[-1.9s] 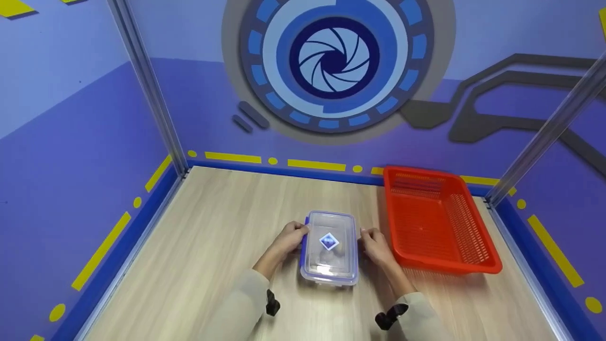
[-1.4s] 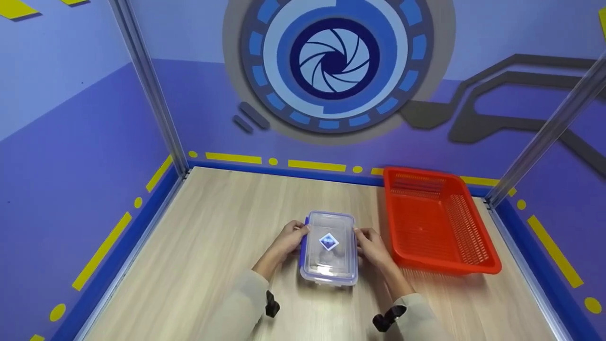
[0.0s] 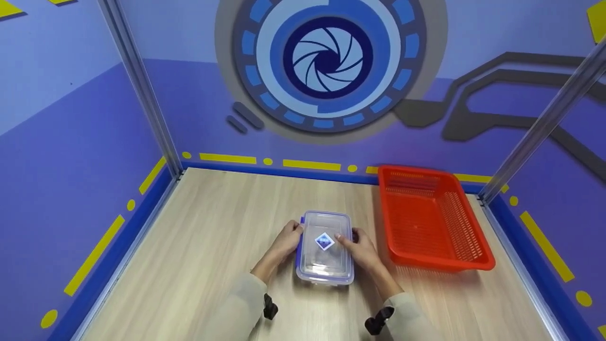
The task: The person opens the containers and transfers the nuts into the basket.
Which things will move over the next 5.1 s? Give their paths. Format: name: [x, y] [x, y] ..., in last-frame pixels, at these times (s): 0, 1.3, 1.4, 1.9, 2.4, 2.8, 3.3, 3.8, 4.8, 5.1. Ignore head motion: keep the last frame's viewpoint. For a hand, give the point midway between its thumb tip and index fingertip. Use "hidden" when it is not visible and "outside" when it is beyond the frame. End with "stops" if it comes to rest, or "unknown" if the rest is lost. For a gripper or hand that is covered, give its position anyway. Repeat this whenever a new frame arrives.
right hand: [347, 235] [347, 236] [347, 236] [347, 235] [346, 235] [347, 234] [347, 233] [351, 235] [354, 248] [353, 249]

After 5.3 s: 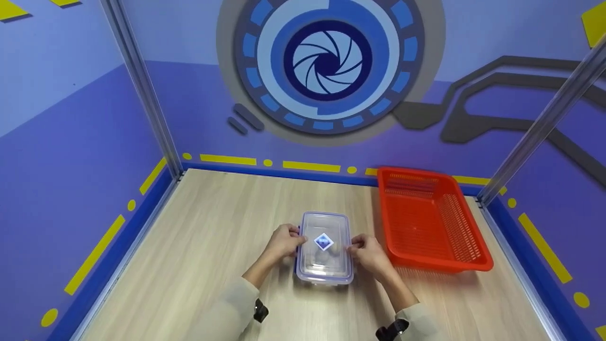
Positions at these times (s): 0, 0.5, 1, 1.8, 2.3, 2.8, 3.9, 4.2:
clear plastic lid with blue rim and diamond sticker: [324, 246] [324, 246] [325, 246] [326, 242] [325, 236] [320, 226] [291, 199] [283, 196]
left hand: [306, 239] [306, 239] [306, 239] [308, 234] [305, 228] [298, 219] [266, 190] [257, 189]
right hand: [353, 250] [353, 251] [353, 251] [353, 248] [352, 242] [346, 231] [321, 207] [318, 203]

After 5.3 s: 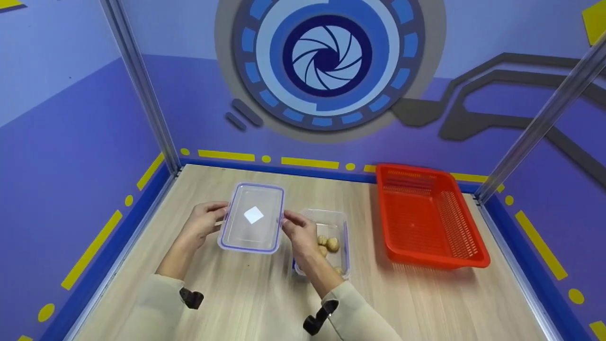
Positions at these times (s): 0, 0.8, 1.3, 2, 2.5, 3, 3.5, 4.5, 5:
clear plastic lid with blue rim and diamond sticker: [253, 218] [243, 230] [241, 236] [242, 242] stops
left hand: [232, 210] [224, 225] [223, 230] [224, 237] [225, 237] [224, 237] [224, 236] [273, 218] [294, 218]
right hand: [287, 220] [273, 234] [272, 241] [272, 248] [272, 252] [272, 254] [269, 250] [291, 244] [322, 232]

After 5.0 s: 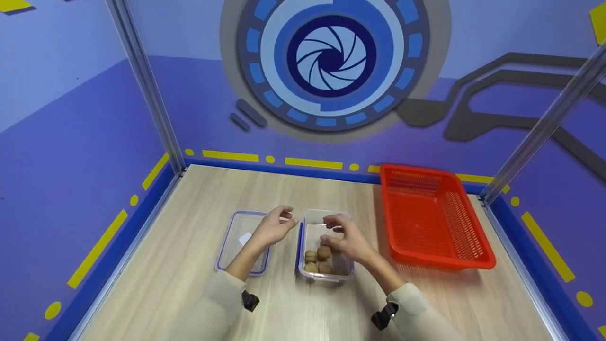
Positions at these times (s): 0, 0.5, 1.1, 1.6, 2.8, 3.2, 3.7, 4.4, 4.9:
walnut: [326, 241] [326, 241] [326, 241] [326, 241] [324, 241] [324, 241] [327, 235] [372, 214] [406, 209]
left hand: [298, 218] [304, 221] [310, 227] stops
right hand: [326, 232] [331, 231] [327, 238] [327, 240] [328, 243] [326, 244] [330, 238] [373, 219] [409, 211]

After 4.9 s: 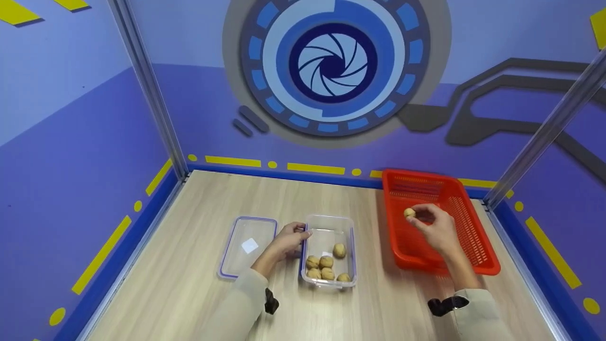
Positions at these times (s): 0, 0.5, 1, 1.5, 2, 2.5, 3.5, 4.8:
walnut: [409, 214] [406, 222] [400, 223] [400, 224] [407, 236] stops
right hand: [412, 217] [409, 224] [404, 226] [402, 227] [402, 226] [398, 219] [351, 237] [338, 251]

